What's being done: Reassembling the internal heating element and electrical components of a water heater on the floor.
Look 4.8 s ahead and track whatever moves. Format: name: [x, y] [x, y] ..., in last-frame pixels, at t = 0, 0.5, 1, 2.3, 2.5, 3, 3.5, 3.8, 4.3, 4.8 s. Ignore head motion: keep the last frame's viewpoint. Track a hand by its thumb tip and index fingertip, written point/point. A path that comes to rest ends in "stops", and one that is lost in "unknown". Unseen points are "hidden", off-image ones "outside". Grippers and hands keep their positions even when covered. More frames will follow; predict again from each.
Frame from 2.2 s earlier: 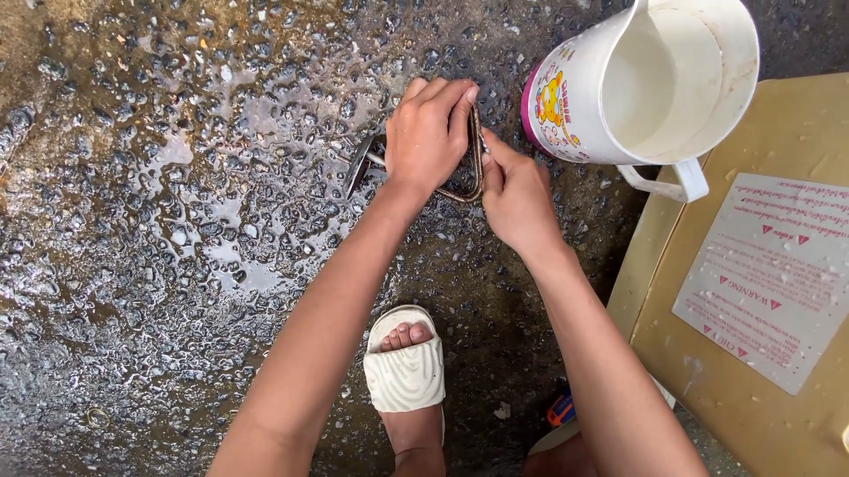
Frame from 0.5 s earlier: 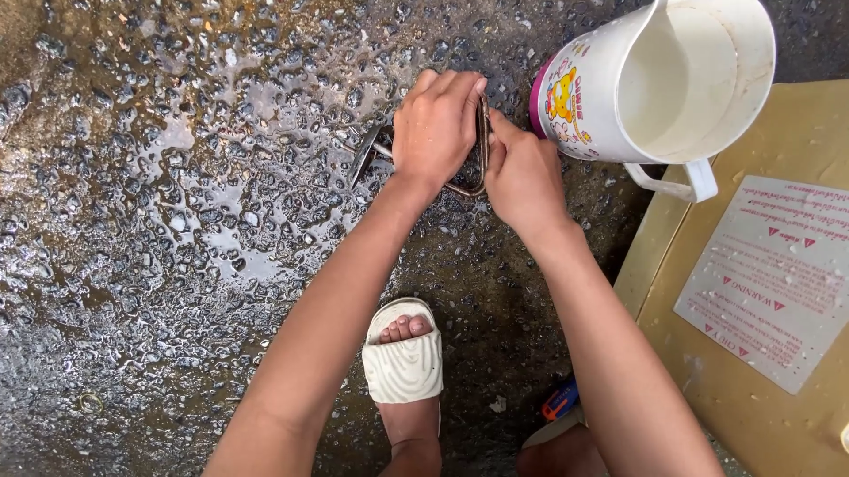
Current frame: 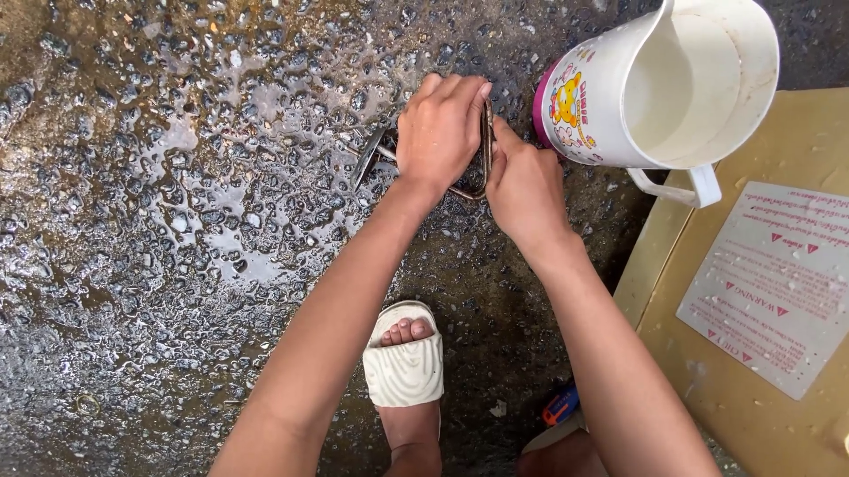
left hand: [479, 90]/[479, 91] [478, 90]/[477, 98] [479, 85]/[468, 99] [462, 87]/[463, 92] stops
right hand: [508, 156]/[502, 124] [508, 148]/[502, 117] [510, 143]/[503, 109] [506, 136]/[502, 102] [508, 137]/[503, 103] [508, 135]/[502, 101] [510, 146]/[505, 103] [508, 147]/[505, 99] [507, 143]/[502, 106] [501, 132]/[475, 117]

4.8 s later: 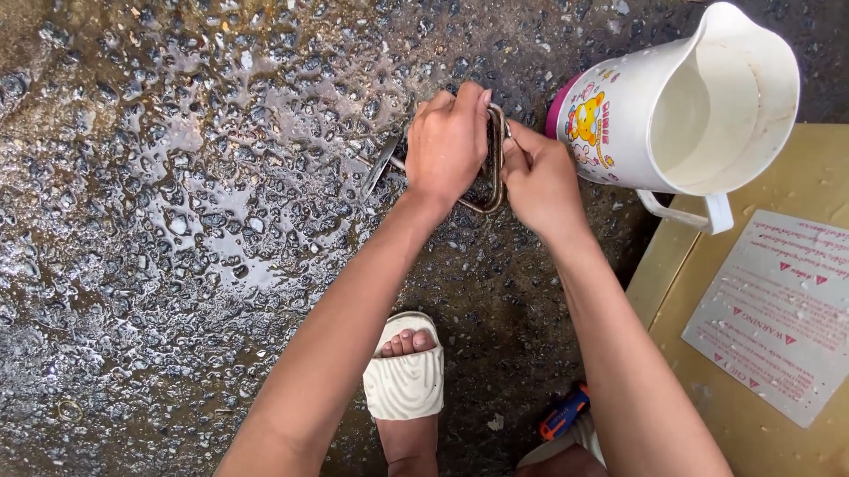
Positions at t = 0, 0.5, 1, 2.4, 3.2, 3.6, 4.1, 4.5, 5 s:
rusty bent heating element: [470, 204] [474, 209] [575, 197] [575, 209] [571, 227] [559, 202] [559, 199] [563, 194] [542, 181]
thin silver metal scraping tool: [508, 134] [510, 142] [521, 177] [523, 179] [522, 179] [524, 174] [524, 169] [529, 168] [510, 179]
left hand: [479, 95]/[473, 105] [480, 106]/[477, 122] [498, 100]/[518, 132] [494, 76]/[523, 112] [497, 73]/[528, 109] [490, 68]/[521, 100] [489, 73]/[519, 104] [496, 73]/[527, 109] [477, 65]/[506, 104]
right hand: [512, 146]/[486, 129] [511, 157]/[492, 127] [523, 195]/[513, 146] [528, 191]/[513, 139] [523, 190]/[514, 137] [520, 188]/[516, 133] [514, 184]/[515, 129] [520, 176]/[512, 122] [503, 189]/[492, 126]

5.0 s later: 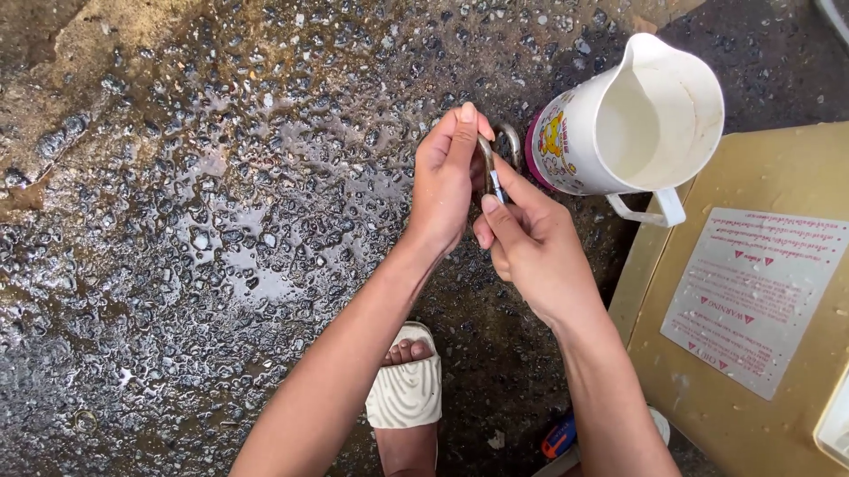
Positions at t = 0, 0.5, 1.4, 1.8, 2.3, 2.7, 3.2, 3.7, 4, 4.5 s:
rusty bent heating element: [483, 162] [489, 158] [512, 166] [393, 170] [396, 164] [411, 183] stops
thin silver metal scraping tool: [499, 193] [505, 224] [512, 226] [704, 282] [682, 227] [613, 228] [668, 262] [681, 239] [613, 263] [520, 295]
white cartoon pitcher with pink base: [626, 123] [626, 123] [626, 123] [626, 123] [603, 149] [541, 234] [549, 224] [587, 143] [567, 139] [556, 76]
left hand: [463, 105]/[490, 133] [469, 105]/[495, 136] [483, 123]/[507, 154] [468, 112]/[466, 133] [471, 140]/[466, 114] [476, 149]/[471, 113] [483, 119]/[481, 114] [558, 178]/[507, 154] [552, 183]/[510, 132] [545, 193]/[516, 93]
right hand: [492, 201]/[480, 151] [489, 185]/[478, 144] [506, 190]/[485, 164] [666, 250]/[695, 240] [654, 211]/[636, 228] [582, 231]/[602, 253] [634, 257]/[624, 273] [658, 224]/[632, 228] [648, 247]/[623, 236] [534, 228]/[522, 224]

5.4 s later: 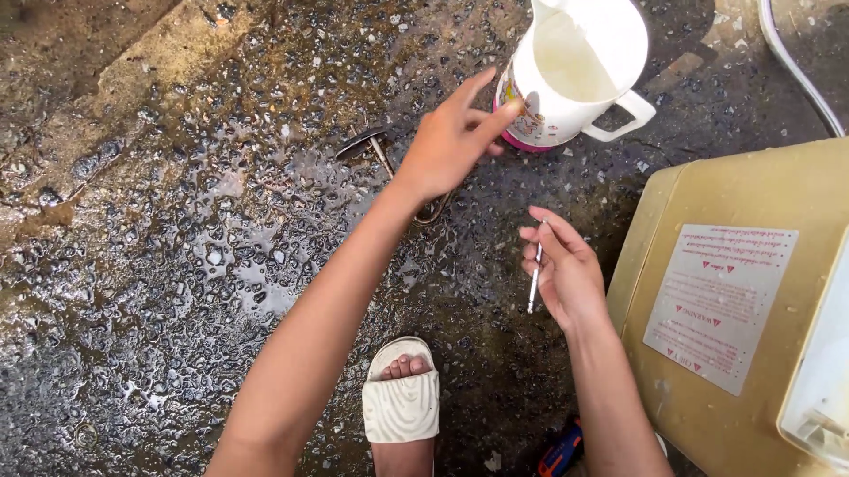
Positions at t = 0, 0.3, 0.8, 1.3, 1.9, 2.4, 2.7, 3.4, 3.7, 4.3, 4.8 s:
rusty bent heating element: [389, 170] [389, 170] [416, 182] hidden hidden hidden outside outside outside outside outside
thin silver metal scraping tool: [536, 270] [531, 284] [528, 284] [656, 200] hidden hidden outside outside outside outside outside
left hand: [498, 116]/[482, 76] [362, 153]/[363, 129] [340, 164]/[358, 128] [579, 115]/outside outside outside outside outside outside outside outside
right hand: [542, 229]/[531, 211] [527, 247]/[520, 234] [525, 251]/[512, 234] [659, 255]/[623, 229] unknown

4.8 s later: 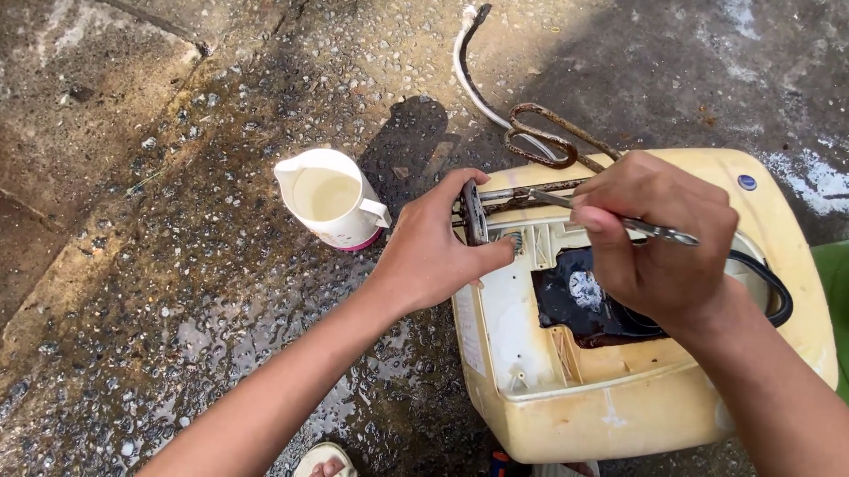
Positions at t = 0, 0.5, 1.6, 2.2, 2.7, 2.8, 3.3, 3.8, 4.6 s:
rusty bent heating element: [537, 179] [542, 177] [548, 176] [527, 170] [419, 115] [421, 116] [416, 108] [405, 102] [406, 106]
thin silver metal scraping tool: [610, 217] [595, 223] [593, 227] [641, 198] [593, 256] [580, 267] [584, 278] [504, 325] [516, 234]
left hand: [506, 253]/[485, 184] [504, 253]/[487, 185] [504, 253]/[487, 182] [463, 247]/[469, 171] [406, 216]/[375, 138] [405, 220]/[375, 143] [400, 211]/[371, 137] [393, 196]/[366, 130] [394, 196]/[366, 135]
right hand: [567, 203]/[578, 213] [578, 213]/[590, 223] [559, 220]/[567, 228] [623, 193]/[623, 195] [583, 255]/[574, 252] [583, 273]/[572, 267] [581, 302]/[564, 285] [527, 333]/[515, 311] [506, 239]/[502, 228]

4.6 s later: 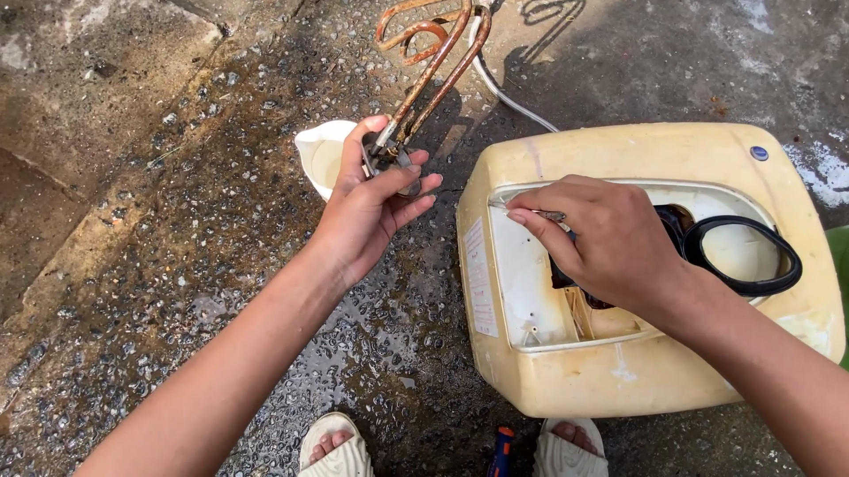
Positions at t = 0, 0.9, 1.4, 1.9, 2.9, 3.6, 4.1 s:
rusty bent heating element: [424, 86] [405, 99] [412, 99] [430, 94] [414, 90] [529, 109] [488, 86]
thin silver metal scraping tool: [531, 212] [555, 333] [530, 208] [544, 338] [536, 296] [679, 235] [647, 229]
left hand: [410, 175]/[383, 115] [404, 169]/[372, 108] [406, 171]/[376, 108] [418, 171]/[387, 107] [412, 171]/[379, 104] [447, 132]/[448, 80] [405, 119]/[396, 76]
right hand: [522, 217]/[517, 207] [545, 336]/[557, 338] [525, 217]/[524, 220] [525, 345]/[538, 342] [531, 293]/[540, 290] [691, 234]/[675, 236] [650, 228]/[636, 227]

